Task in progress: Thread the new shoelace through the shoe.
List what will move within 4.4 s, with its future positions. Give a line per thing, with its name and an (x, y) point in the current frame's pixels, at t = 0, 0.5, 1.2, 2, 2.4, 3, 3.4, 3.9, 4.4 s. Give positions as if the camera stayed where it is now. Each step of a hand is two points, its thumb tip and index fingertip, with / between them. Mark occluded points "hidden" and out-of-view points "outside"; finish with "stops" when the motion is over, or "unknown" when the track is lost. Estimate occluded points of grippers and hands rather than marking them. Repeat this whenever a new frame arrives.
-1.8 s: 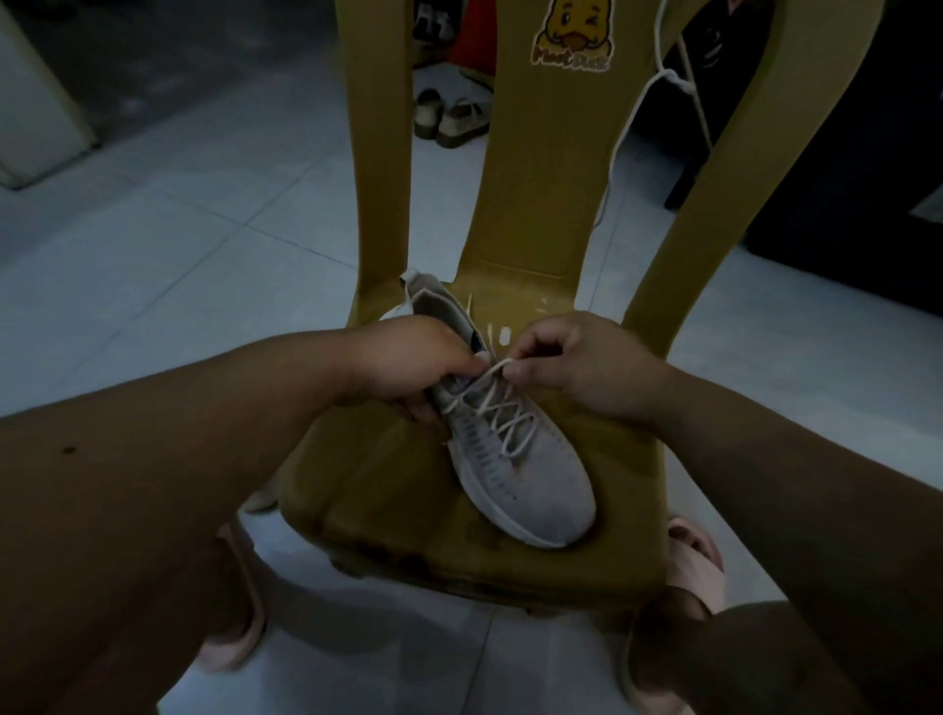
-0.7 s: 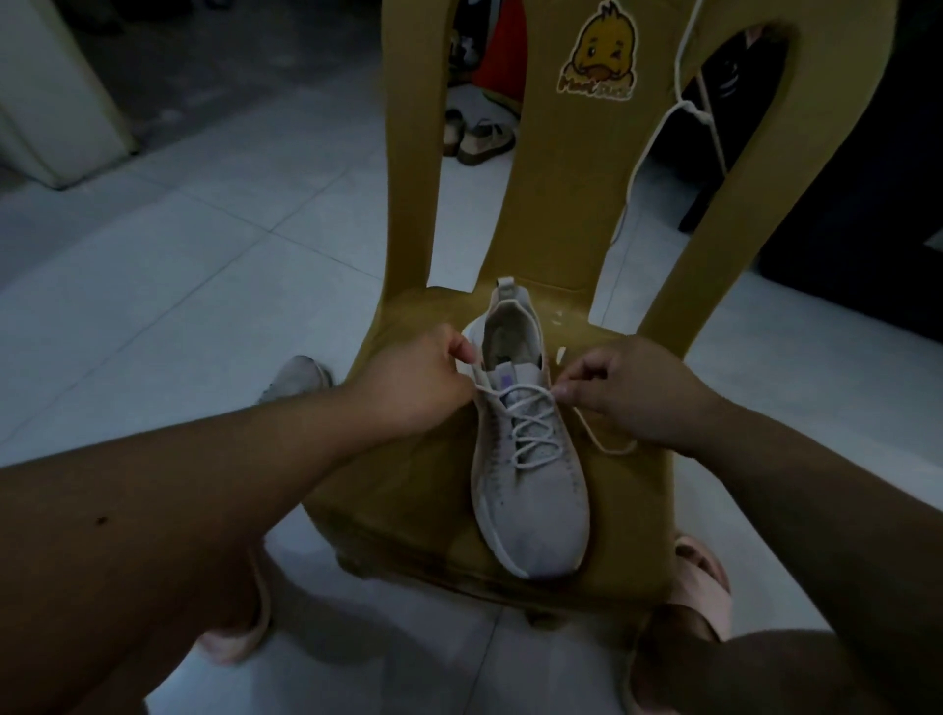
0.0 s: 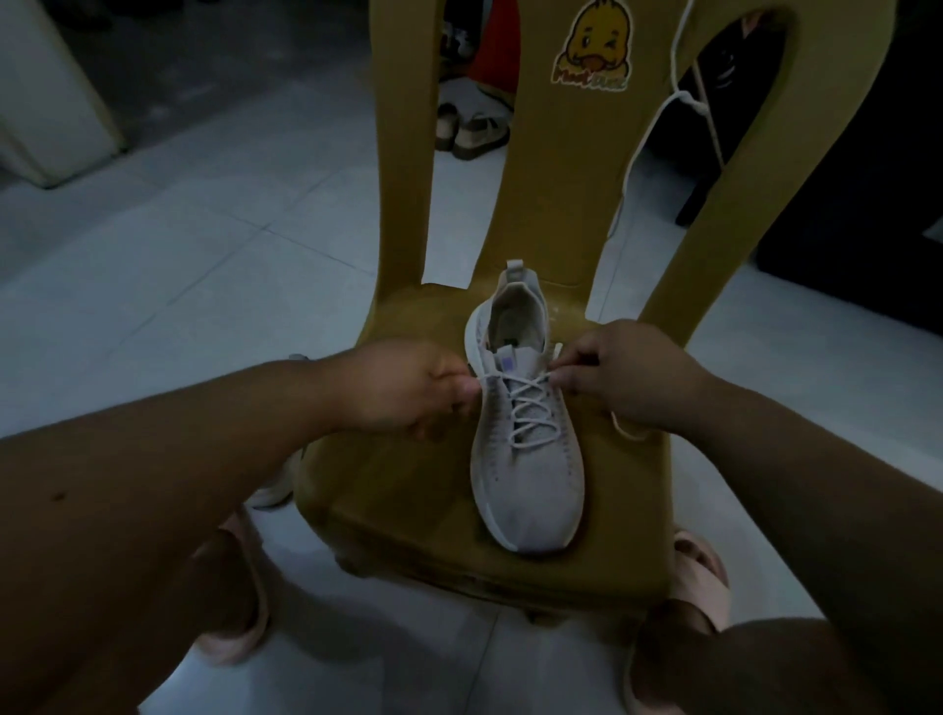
light grey sneaker: (525, 427) (531, 427) (538, 424) (517, 432) (493, 429) stops
white shoelace: (526, 392) (531, 395) (538, 386) (525, 389) (507, 382) (495, 387) (490, 387) (477, 372) (499, 376)
left hand: (482, 377)/(469, 412) (516, 341)/(519, 308) (509, 378)/(518, 364) (519, 372)/(514, 355) (441, 300)/(446, 306) (387, 289)/(404, 299) (376, 178)/(406, 189) (482, 139)/(518, 94) (538, 301)/(556, 277)
right hand: (542, 373)/(542, 373) (504, 342)/(502, 331) (524, 353)/(514, 352) (547, 362)/(529, 356) (568, 383)/(564, 359) (645, 348)/(606, 351) (630, 190)/(591, 224) (441, 340)/(432, 346) (515, 287)/(507, 321)

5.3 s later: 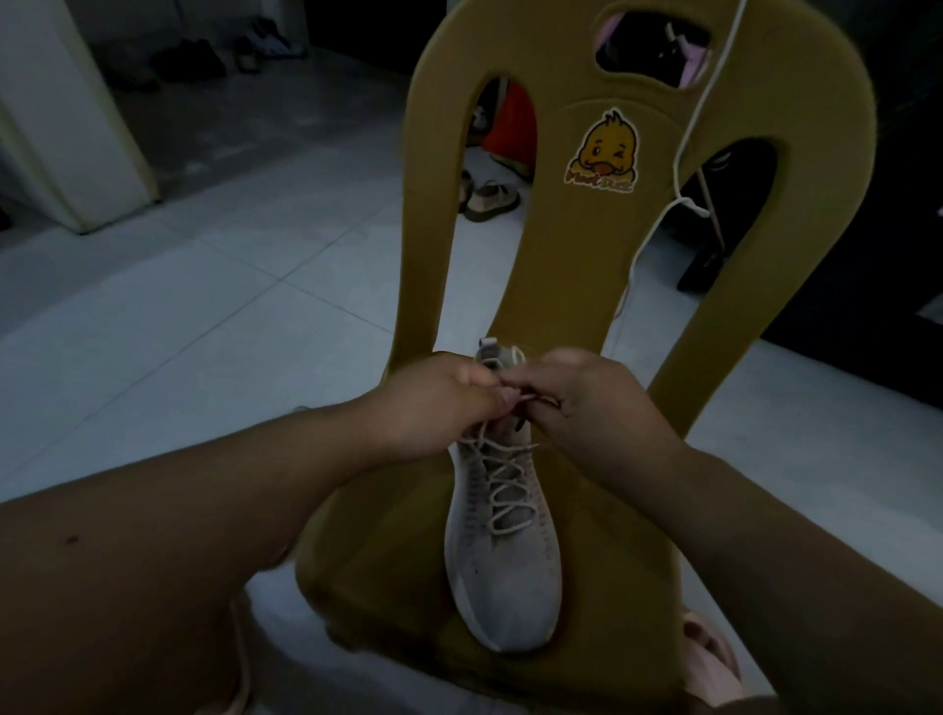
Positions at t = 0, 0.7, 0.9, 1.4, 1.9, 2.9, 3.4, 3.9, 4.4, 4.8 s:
white shoelace: (504, 450) (504, 452) (506, 451) (504, 455) (505, 458) (516, 448) (520, 447) (521, 468) (519, 478) (517, 453)
left hand: (517, 387)/(509, 428) (490, 372)/(477, 409) (493, 378)/(485, 410) (457, 364)/(463, 389) (405, 505)/(382, 501) (443, 454)/(431, 469) (505, 374)/(519, 379) (533, 457)/(516, 467) (543, 471)/(521, 467) (513, 411)/(512, 429)
right hand: (511, 393)/(477, 367) (529, 413)/(501, 391) (523, 370)/(513, 379) (565, 387)/(560, 412) (596, 456)/(592, 401) (577, 454)/(546, 449) (571, 377)/(556, 413) (518, 431)/(508, 439) (507, 465)/(509, 462) (508, 432)/(516, 442)

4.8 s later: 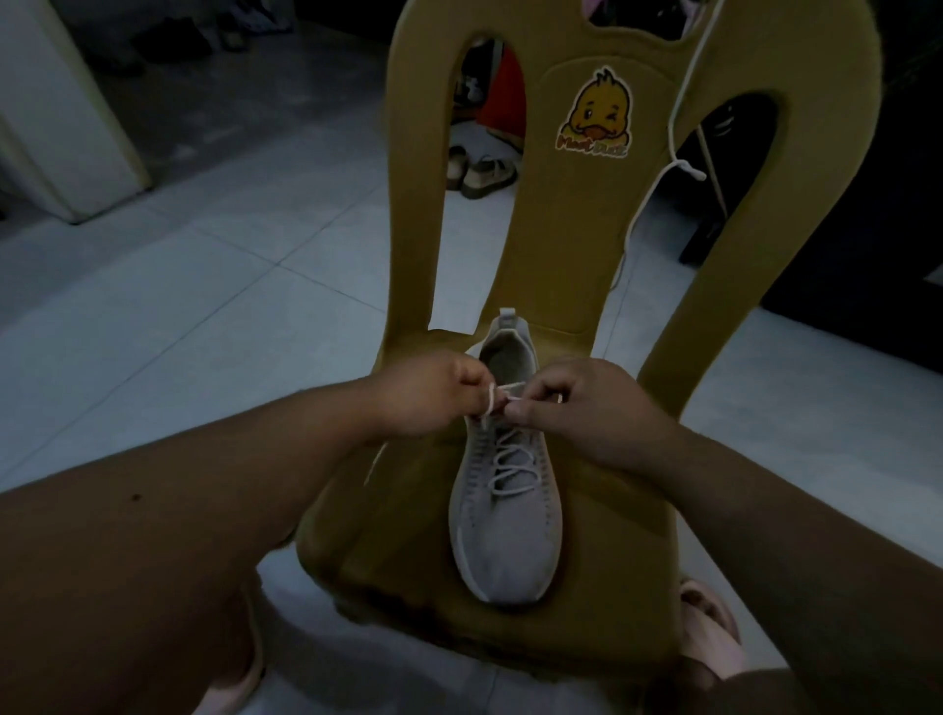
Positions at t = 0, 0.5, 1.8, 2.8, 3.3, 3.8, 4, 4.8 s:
light grey sneaker: (505, 475) (505, 475) (505, 475) (505, 475) (523, 456) (473, 449) (469, 463) outside
white shoelace: (510, 427) (509, 411) (508, 421) (526, 434) (145, 415) stops
left hand: (506, 387)/(505, 405) (480, 385)/(481, 408) (450, 410)/(449, 444) (502, 385)/(499, 400) (479, 350)/(519, 309) (404, 480)/(409, 469) (426, 464)/(428, 451) outside/(2, 381)
right hand: (500, 407)/(509, 418) (557, 385)/(565, 396) (574, 389)/(564, 417) (556, 362)/(566, 388) (530, 373)/(537, 389) (450, 387)/(432, 384) (480, 386)/(469, 382) (307, 376)/(294, 192)

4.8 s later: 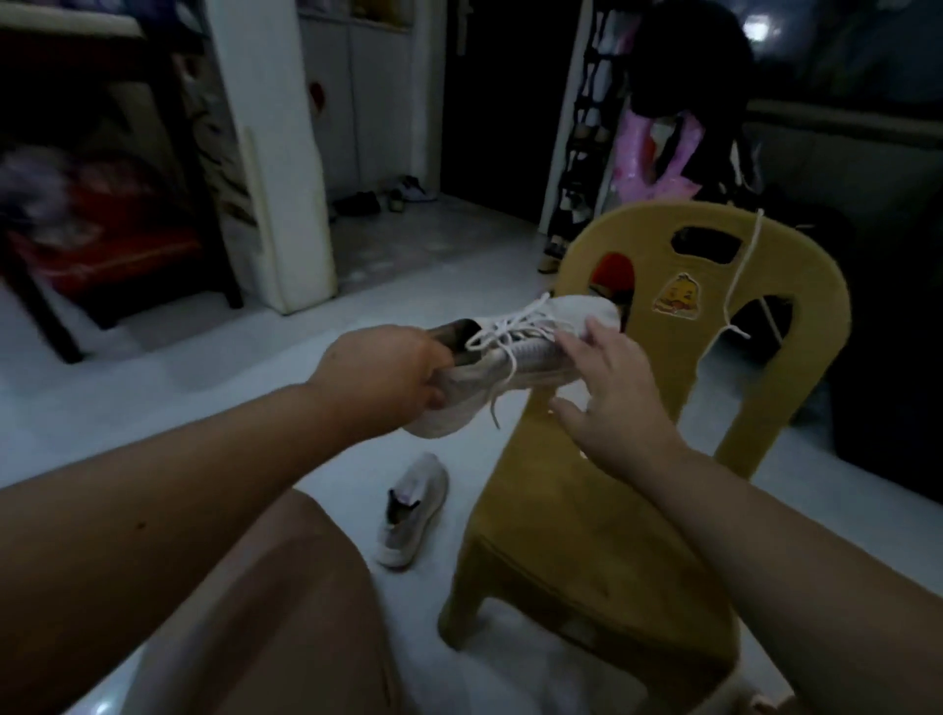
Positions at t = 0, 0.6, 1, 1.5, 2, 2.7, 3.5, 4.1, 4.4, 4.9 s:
light grey sneaker: (504, 358) (312, 425) (343, 435) (354, 441) (418, 437) stops
light grey sneaker: (411, 509) (411, 509) (411, 509) (411, 509) (410, 493) (398, 427) (659, 420) (631, 500) (621, 504) (629, 507)
left hand: (448, 390)/(445, 378) (326, 443)/(300, 469) (329, 480)/(332, 481) (350, 498)/(344, 489) (392, 530)/(403, 497) (383, 453)/(387, 455) (615, 474)/(631, 475) (633, 446)/(622, 452) (615, 455)/(601, 457) (619, 465)/(605, 460)
right hand: (547, 397)/(555, 325) (460, 453)/(467, 437) (473, 443)/(476, 464) (471, 441)/(477, 462) (469, 443)/(477, 463) (467, 446)/(472, 457) (716, 390)/(720, 386) (656, 438)/(657, 434) (638, 437)/(643, 439) (619, 479)/(636, 456)

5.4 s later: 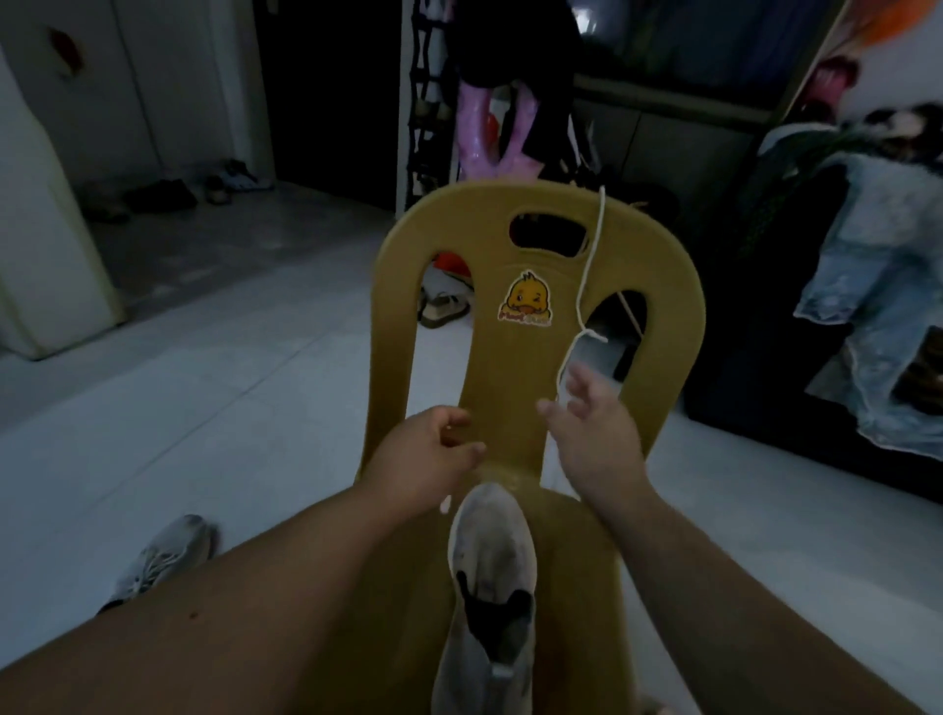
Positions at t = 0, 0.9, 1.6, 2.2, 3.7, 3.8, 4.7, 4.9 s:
white shoelace: (584, 332) (521, 326) (514, 465) (502, 480) (510, 540) (509, 540) (494, 574) (494, 573)
left hand: (482, 436)/(471, 404) (484, 389)/(505, 408) (455, 480)/(463, 505) (333, 478)/(332, 497) (499, 498)/(497, 519) (501, 507)/(499, 515) (507, 554)/(503, 515) (507, 554)/(503, 515)
right hand: (537, 394)/(571, 352) (479, 429)/(471, 446) (608, 387)/(587, 381) (729, 425)/(727, 425) (562, 505)/(553, 513) (572, 538)/(564, 536) (521, 539)/(513, 538) (521, 534)/(516, 536)

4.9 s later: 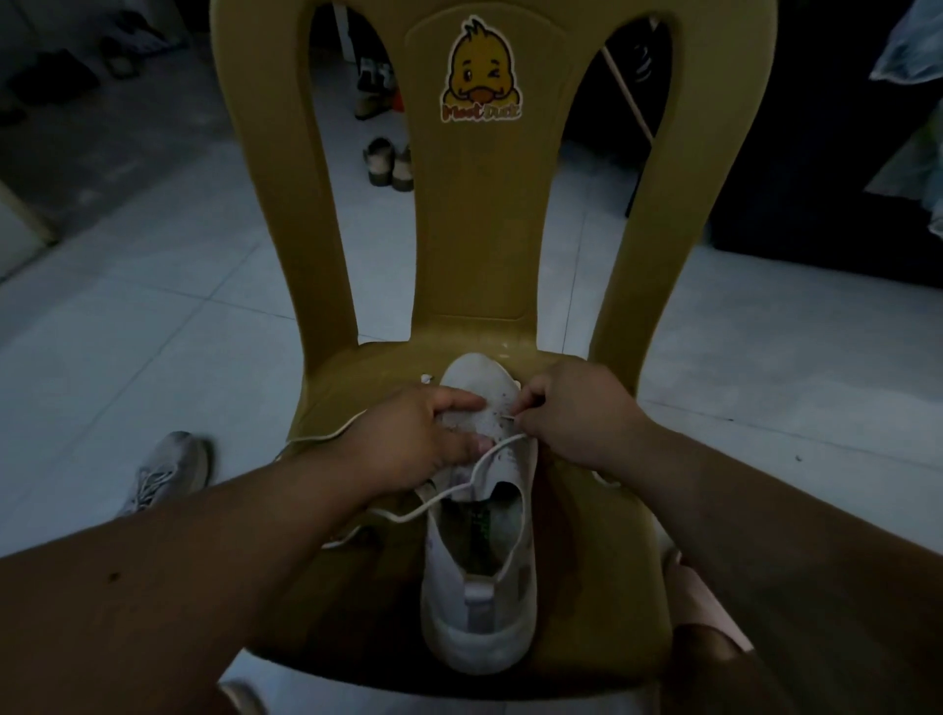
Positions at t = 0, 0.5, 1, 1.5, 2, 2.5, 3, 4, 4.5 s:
white shoelace: (491, 453) (489, 455) (489, 457) (489, 467) (468, 489) (462, 495) (445, 514) stops
left hand: (494, 437)/(489, 391) (494, 438)/(488, 392) (496, 430)/(492, 395) (477, 389)/(480, 403) (430, 331)/(429, 363) (438, 348)/(447, 367) (448, 407)/(449, 406) (445, 405)/(448, 403) (432, 395)/(434, 411)
right hand: (511, 410)/(508, 412) (510, 405)/(501, 413) (496, 412)/(492, 405) (471, 399)/(473, 390) (445, 363)/(452, 328) (452, 369)/(449, 380) (452, 384)/(440, 393) (456, 385)/(453, 398) (435, 388)/(420, 383)

